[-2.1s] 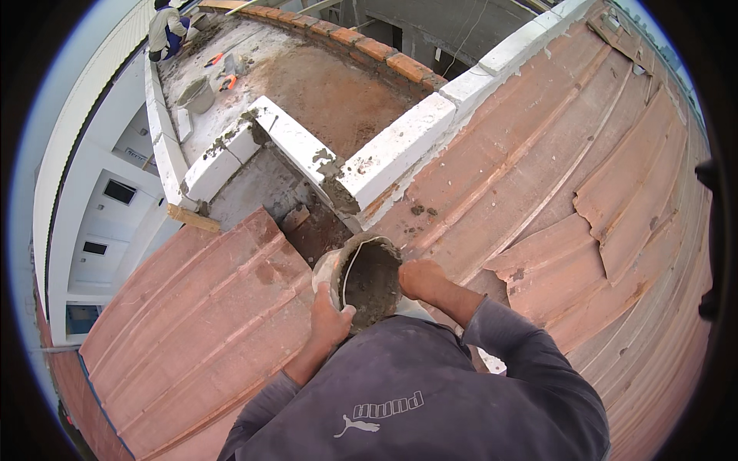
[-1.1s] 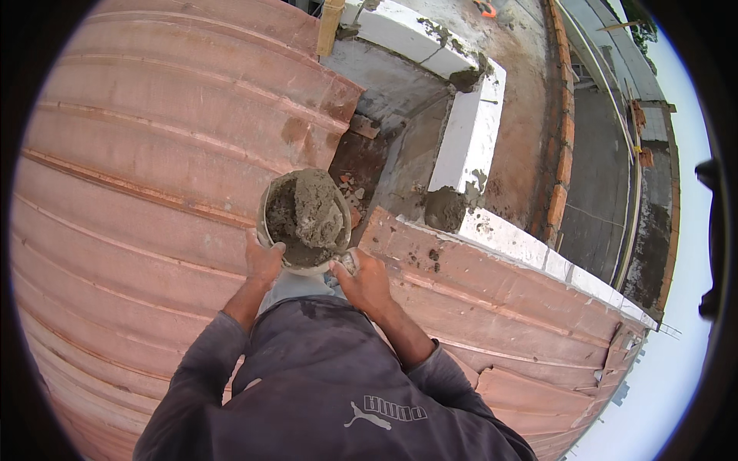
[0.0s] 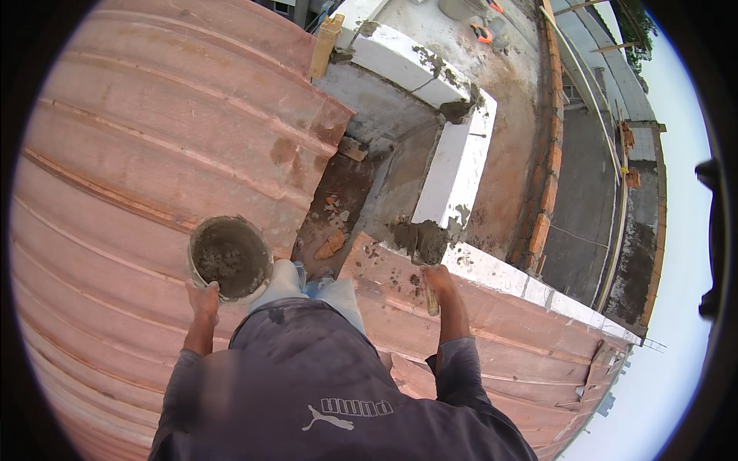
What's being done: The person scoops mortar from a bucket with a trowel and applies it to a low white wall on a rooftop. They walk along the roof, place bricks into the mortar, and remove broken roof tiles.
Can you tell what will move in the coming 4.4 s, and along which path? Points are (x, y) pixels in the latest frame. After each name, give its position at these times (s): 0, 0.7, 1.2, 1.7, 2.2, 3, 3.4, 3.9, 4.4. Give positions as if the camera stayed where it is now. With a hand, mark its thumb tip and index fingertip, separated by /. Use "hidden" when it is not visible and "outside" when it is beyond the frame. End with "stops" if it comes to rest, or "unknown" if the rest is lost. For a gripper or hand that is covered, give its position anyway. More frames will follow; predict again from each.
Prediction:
mortar bucket: (229, 258) (232, 260) (229, 260) (225, 266) (232, 269) (227, 274) (235, 266) (237, 253) (229, 274)
trowel with wooden handle: (426, 259) (443, 267) (462, 280) (459, 277) (447, 257) (392, 253) (425, 259) (420, 288) (438, 283)
left hand: (215, 285)/(200, 276) (220, 287)/(205, 282) (219, 285)/(211, 283) (219, 290)/(212, 287) (226, 292)/(221, 291) (220, 304)/(218, 301) (226, 294)/(223, 289) (223, 276)/(222, 274) (217, 298)/(217, 298)
right hand: (423, 267)/(420, 277) (452, 279)/(448, 283) (457, 305)/(462, 302) (463, 298)/(461, 296) (451, 279)/(451, 279) (375, 271)/(381, 272) (412, 278)/(413, 279) (418, 311)/(426, 310) (431, 312)/(433, 307)

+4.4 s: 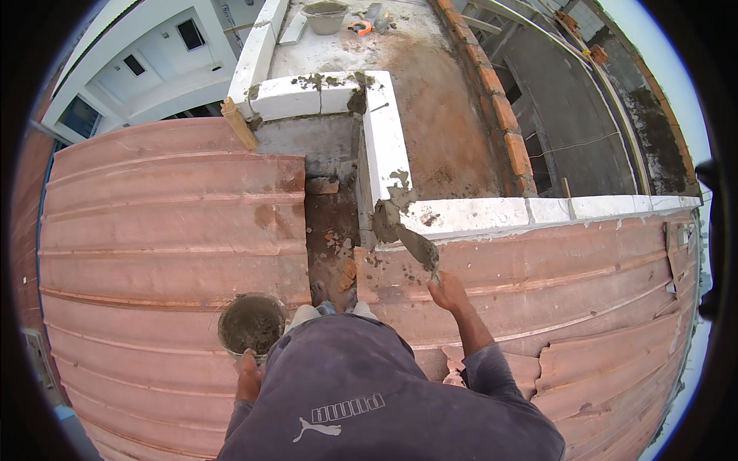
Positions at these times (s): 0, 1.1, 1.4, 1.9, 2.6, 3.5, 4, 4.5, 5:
mortar bucket: (253, 326) (271, 284) (298, 272) (311, 251) (352, 271) (401, 254) (435, 231) (407, 158) (403, 127)
trowel with wooden handle: (423, 254) (323, 283) (287, 278) (313, 280) (355, 290) (404, 266) (407, 260) (435, 196) (440, 221)
left hand: (247, 348)/(250, 350) (255, 315)/(241, 303) (265, 292)/(256, 273) (271, 272)/(264, 253) (310, 274)/(310, 255) (349, 249)/(353, 229) (375, 237)/(387, 213) (366, 163)/(363, 148) (362, 129)/(358, 116)
right hand: (428, 283)/(433, 279) (348, 300)/(351, 303) (321, 297)/(323, 293) (334, 294)/(334, 301) (356, 317)/(360, 323) (396, 312)/(406, 309) (400, 281)/(397, 287) (421, 248)/(438, 245) (410, 247)/(425, 251)

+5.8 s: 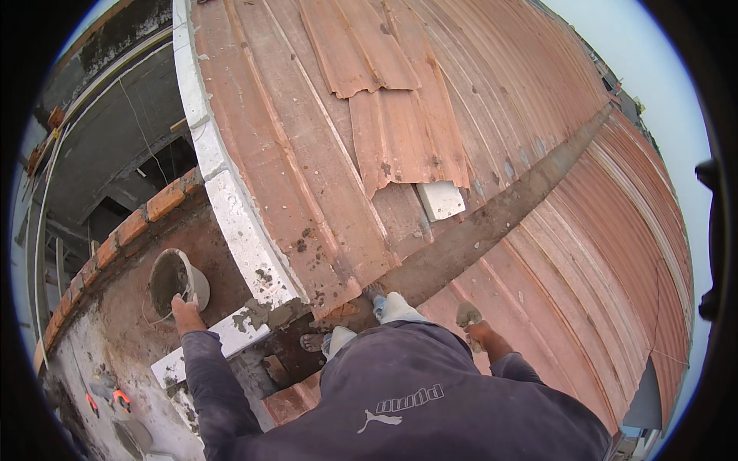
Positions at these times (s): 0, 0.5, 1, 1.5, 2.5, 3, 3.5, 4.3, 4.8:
trowel with wooden handle: (469, 319) (446, 268) (465, 245) (408, 238) (338, 343) (336, 354) (323, 362) (299, 366) (276, 365)
left hand: (195, 299)/(181, 297) (234, 265)/(221, 266) (393, 349)/(382, 354) (434, 334)/(432, 344) (420, 305)/(416, 322) (419, 308)/(413, 325) (418, 310)/(412, 326) unknown
right hand: (464, 329)/(466, 330) (449, 287)/(449, 289) (478, 253)/(480, 252) (429, 233)/(423, 223) (348, 331)/(344, 328) (340, 349)/(342, 348) (324, 364)/(325, 359) (309, 359)/(311, 352) (291, 354)/(295, 351)

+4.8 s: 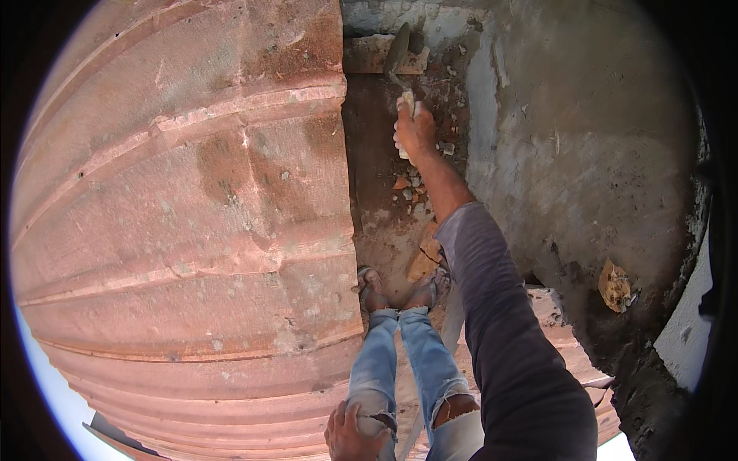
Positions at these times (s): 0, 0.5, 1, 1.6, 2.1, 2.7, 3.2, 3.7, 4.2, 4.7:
trowel with wooden handle: (398, 63) (440, 113) (438, 126) (375, 124) (361, 231) (370, 345) (387, 319) (385, 258) (398, 278) (396, 277)
right hand: (405, 108)/(404, 119) (421, 139)/(429, 147) (416, 145)/(425, 150) (373, 159)/(377, 165) (372, 254)/(384, 247) (385, 357)/(390, 351) (396, 328)/(402, 318) (401, 289)/(409, 284) (404, 315)/(419, 303) (392, 307)/(406, 304)

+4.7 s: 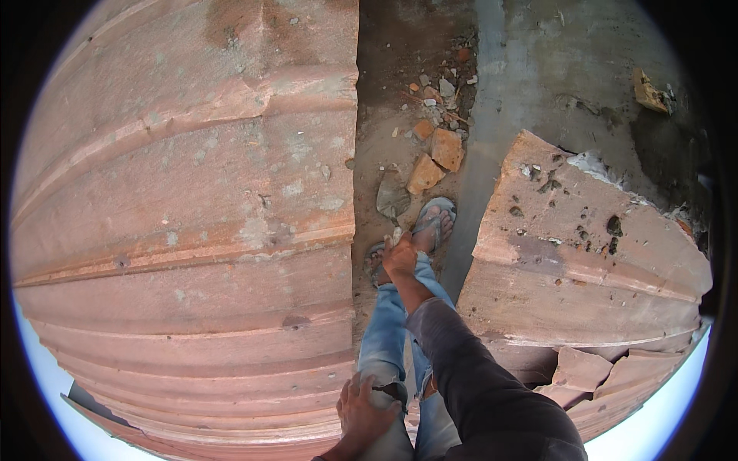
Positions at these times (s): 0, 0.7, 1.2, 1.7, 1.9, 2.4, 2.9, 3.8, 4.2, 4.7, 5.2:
trowel with wooden handle: (393, 201) (425, 177) (376, 165) (418, 144) (436, 120) (437, 120) (492, 279) hidden (470, 351) (430, 247) (432, 244)
broken orange brick pieces: (437, 161) (435, 153) (456, 166) (456, 166) (456, 166) (456, 166) (456, 166) (456, 166) (456, 166) (456, 166) (445, 173)
small rubble and tile fragments: (439, 96) (439, 96) (439, 96) (439, 96) (443, 78) (440, 90) (522, 285) hidden hidden hidden hidden
left hand: (397, 404)/(371, 377) (397, 404)/(372, 375) (400, 404)/(376, 378) (402, 403)/(377, 377) (401, 403)/(376, 377) (400, 400)/(373, 373) (399, 418)/(364, 371) (399, 426)/(349, 373) (359, 456)/(313, 411) (406, 254)/(373, 240) (453, 196)/(432, 170)
right hand: (387, 235)/(403, 235) (413, 192)/(426, 197) (392, 201)/(404, 195) (416, 163)/(427, 171) (427, 123)/(438, 133) (419, 145)/(437, 152) (458, 360)/(489, 337) unknown

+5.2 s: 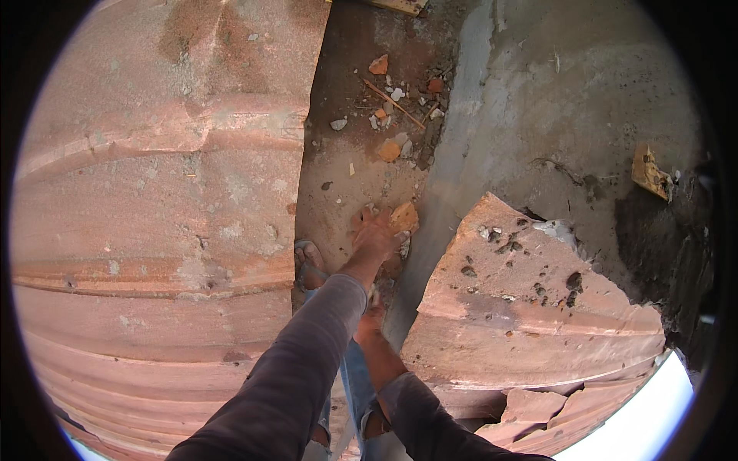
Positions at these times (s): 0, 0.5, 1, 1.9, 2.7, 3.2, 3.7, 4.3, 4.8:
trowel with wooden handle: (381, 282) (280, 399) (465, 450) (322, 192) (410, 142) (435, 256) hidden (430, 253) (394, 102)
broken orange brick pieces: (398, 218) (177, 443) hidden hidden hidden hidden hidden hidden hidden
left hand: (406, 238)/(386, 208) (206, 360)/(185, 322) unknown
right hand: (356, 295)/(362, 287) (293, 458)/(301, 423) outside/(442, 452) (329, 236)/(346, 229) (399, 148)/(412, 153) (422, 370)/(455, 337) unknown

